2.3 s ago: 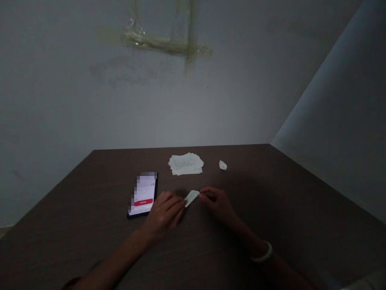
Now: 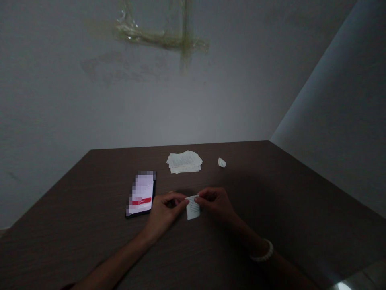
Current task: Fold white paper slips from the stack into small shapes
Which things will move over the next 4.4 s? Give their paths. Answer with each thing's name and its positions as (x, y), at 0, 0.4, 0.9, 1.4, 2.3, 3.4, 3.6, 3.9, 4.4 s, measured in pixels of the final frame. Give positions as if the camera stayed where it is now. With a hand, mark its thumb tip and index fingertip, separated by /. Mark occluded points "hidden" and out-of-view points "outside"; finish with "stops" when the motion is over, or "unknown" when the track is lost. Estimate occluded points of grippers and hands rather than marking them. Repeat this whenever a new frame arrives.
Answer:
left hand: (188, 201)/(187, 203) (188, 201)/(189, 204) (187, 201)/(189, 205) (186, 200)/(188, 205) (190, 203)/(192, 208) (181, 203)/(183, 210) (181, 204)/(183, 208) (181, 204)/(184, 209) (184, 213)/(183, 207)
right hand: (195, 200)/(196, 201) (195, 201)/(197, 201) (197, 202)/(197, 202) (201, 199)/(200, 204) (194, 204)/(194, 207) (192, 205)/(192, 203) (192, 205)/(191, 205) (192, 207)/(192, 206) (194, 219)/(191, 205)

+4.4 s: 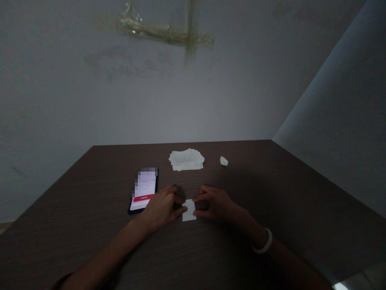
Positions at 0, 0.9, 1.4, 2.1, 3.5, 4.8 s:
left hand: (185, 209)/(185, 203) (184, 217)/(185, 204) (186, 218)/(185, 204) (186, 218)/(185, 204) (185, 216)/(182, 208) (184, 205)/(187, 203)
right hand: (196, 216)/(193, 202) (198, 221)/(197, 219) (201, 228)/(201, 231) (196, 210)/(189, 202) (195, 210)/(196, 207) (195, 211)/(195, 200)

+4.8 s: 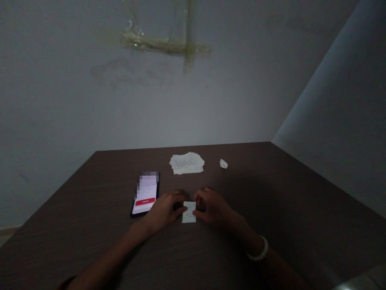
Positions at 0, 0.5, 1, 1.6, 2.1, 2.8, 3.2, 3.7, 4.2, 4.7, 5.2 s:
white paper slip: (189, 212) (189, 197) (190, 205) (190, 206) (189, 206) (189, 201) (192, 199) (193, 199) (192, 203) (195, 206) (195, 206)
left hand: (185, 208)/(188, 206) (183, 203)/(187, 202) (188, 217)/(189, 214) (189, 212)/(191, 213) (189, 211)/(188, 213) (188, 213)/(188, 214) (188, 213)/(193, 211) (186, 213)/(190, 216) (184, 216)/(194, 207) (185, 215)/(192, 214) (184, 216)/(192, 215)
right hand: (196, 214)/(196, 203) (195, 202)/(196, 202) (198, 209)/(196, 210) (196, 214)/(197, 212) (196, 212)/(196, 216) (198, 206)/(196, 208) (200, 202)/(201, 205) (199, 197)/(198, 191) (201, 206)/(196, 207) (198, 213)/(193, 202) (197, 214)/(192, 200)

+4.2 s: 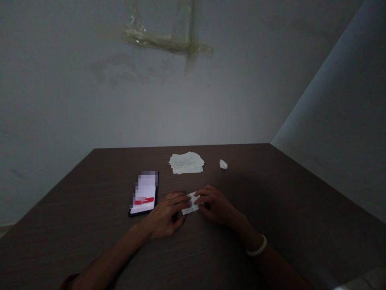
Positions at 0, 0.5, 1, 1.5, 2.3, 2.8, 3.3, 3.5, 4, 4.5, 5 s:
left hand: (183, 216)/(194, 207) (184, 215)/(191, 214) (184, 216)/(191, 215) (182, 213)/(188, 212) (186, 204)/(188, 208) stops
right hand: (201, 206)/(195, 207) (197, 213)/(193, 202) (196, 214)/(192, 200) (196, 215)/(192, 199) (195, 215)/(193, 201) (195, 215)/(193, 200) (195, 216)/(192, 202) (195, 216)/(193, 205) (193, 213)/(190, 208) stops

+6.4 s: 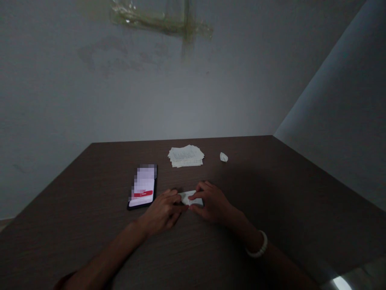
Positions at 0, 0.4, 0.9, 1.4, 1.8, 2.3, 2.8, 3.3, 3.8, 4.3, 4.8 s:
left hand: (180, 210)/(191, 211) (180, 207)/(188, 211) (178, 204)/(184, 206) (179, 204)/(185, 207) (179, 204)/(184, 207) (179, 204)/(185, 206) (179, 204)/(185, 206) (182, 211)/(189, 215) (176, 205)/(182, 206) (174, 202)/(178, 203) (173, 203)/(179, 203)
right hand: (191, 208)/(189, 199) (191, 205)/(189, 199) (191, 205)/(189, 200) (190, 207)/(190, 200) (194, 206)/(191, 193) (198, 209)/(191, 211) (199, 212)/(193, 217) (200, 213)/(192, 216) (199, 213)/(193, 216) (198, 213)/(194, 215) (195, 213)/(185, 207)

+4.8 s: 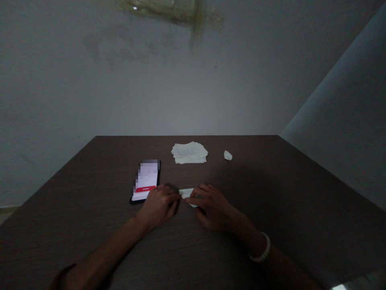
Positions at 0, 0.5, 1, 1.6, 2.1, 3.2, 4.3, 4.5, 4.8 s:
left hand: (176, 200)/(181, 200) (175, 199)/(181, 199) (179, 198)/(179, 201) (185, 205)/(191, 205) (190, 202)/(191, 203) (183, 212)/(192, 213) (184, 215)/(196, 211) (184, 216)/(194, 213) (182, 214)/(192, 214)
right hand: (198, 211)/(187, 204) (199, 212)/(194, 213) (205, 192)/(199, 181) (205, 193)/(198, 190) (202, 201)/(198, 203) (198, 196)/(196, 192) (196, 197)/(197, 196) stops

